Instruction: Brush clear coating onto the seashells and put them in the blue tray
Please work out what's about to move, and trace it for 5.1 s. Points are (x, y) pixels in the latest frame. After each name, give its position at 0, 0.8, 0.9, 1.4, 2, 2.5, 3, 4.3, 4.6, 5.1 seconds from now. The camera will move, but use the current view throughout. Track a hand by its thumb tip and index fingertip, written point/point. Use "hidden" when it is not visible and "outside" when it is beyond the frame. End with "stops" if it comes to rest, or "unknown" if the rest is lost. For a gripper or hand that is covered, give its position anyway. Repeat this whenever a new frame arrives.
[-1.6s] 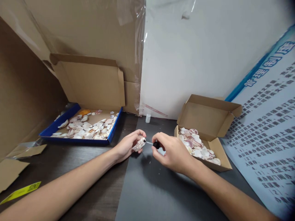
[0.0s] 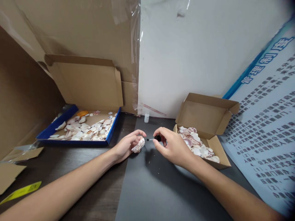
left hand: (140, 144)/(145, 137) (145, 141)/(146, 136) stops
right hand: (155, 141)/(154, 138) (156, 140)/(157, 138) (156, 141)/(156, 137) (156, 140)/(156, 137) (156, 141)/(157, 138) (157, 140)/(157, 137) (157, 140)/(158, 137) (157, 142)/(158, 140) (158, 144)/(158, 141) (154, 146)/(156, 145)

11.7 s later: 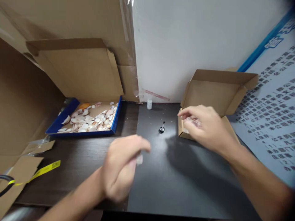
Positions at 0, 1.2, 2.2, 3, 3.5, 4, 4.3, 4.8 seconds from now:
white and pink speckled seashell: (139, 159) (149, 129) stops
left hand: (137, 158)/(142, 158) (154, 133)/(152, 132) (154, 135)/(149, 135) (154, 137)/(152, 137) (154, 136)/(151, 137) (154, 135)/(154, 126) stops
right hand: (184, 120)/(180, 118) (166, 136)/(166, 141) (167, 134)/(165, 132) (166, 134)/(161, 129) (166, 135)/(166, 128) (165, 134)/(166, 129) (165, 135)/(161, 131) (165, 134)/(162, 131)

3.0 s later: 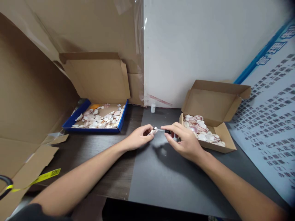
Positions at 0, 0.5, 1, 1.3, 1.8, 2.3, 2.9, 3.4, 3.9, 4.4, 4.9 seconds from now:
left hand: (156, 135)/(154, 135) (156, 135)/(153, 136) (156, 134)/(156, 126) (158, 135)/(156, 127) (157, 134)/(155, 126) (157, 135)/(157, 125) (156, 133)/(155, 123) (156, 131)/(155, 124) (157, 133)/(153, 126) (157, 130)/(152, 124) (157, 130)/(147, 126)

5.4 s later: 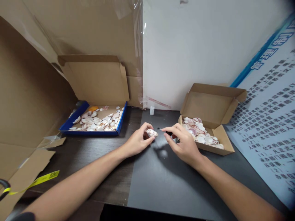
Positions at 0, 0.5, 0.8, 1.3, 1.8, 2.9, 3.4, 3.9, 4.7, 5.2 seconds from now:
small brush with black cap handle: (166, 131) (162, 133) (161, 135) (164, 130) (162, 133) (160, 136) (159, 137) (162, 135) stops
left hand: (156, 138)/(153, 132) (154, 135)/(153, 129) (153, 137)/(149, 132) (150, 136)/(145, 129) (151, 134)/(145, 129) (148, 127)/(149, 127) (149, 130)/(153, 130) (151, 136)/(151, 132) (154, 135)/(151, 138) (153, 133)/(151, 135)
right hand: (166, 135)/(161, 132) (166, 137)/(166, 134) (164, 139)/(163, 136) (166, 135)/(166, 134) (163, 137)/(164, 136) (163, 139)/(164, 138) (162, 140)/(161, 139) (163, 139)/(163, 138) stops

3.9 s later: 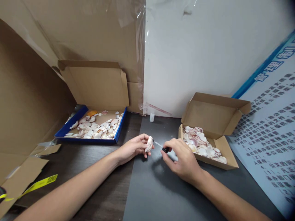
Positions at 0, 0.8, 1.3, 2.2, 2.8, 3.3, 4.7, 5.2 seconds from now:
small brush with black cap handle: (162, 147) (164, 148) (162, 149) (162, 154) (162, 154) (160, 156) (162, 152) (166, 147)
left hand: (150, 147)/(150, 142) (153, 147)/(150, 149) (153, 144)/(150, 145) (152, 144)/(150, 144) (152, 145)/(152, 144) (150, 149)/(152, 140) (154, 150)/(153, 143) (152, 149)/(148, 145)
right hand: (163, 151)/(163, 150) (164, 151)/(164, 151) (164, 152)/(164, 152) (162, 157)/(162, 157) (162, 156)/(162, 158) (162, 159)/(160, 159) (163, 155)/(163, 155) (169, 149)/(167, 149)

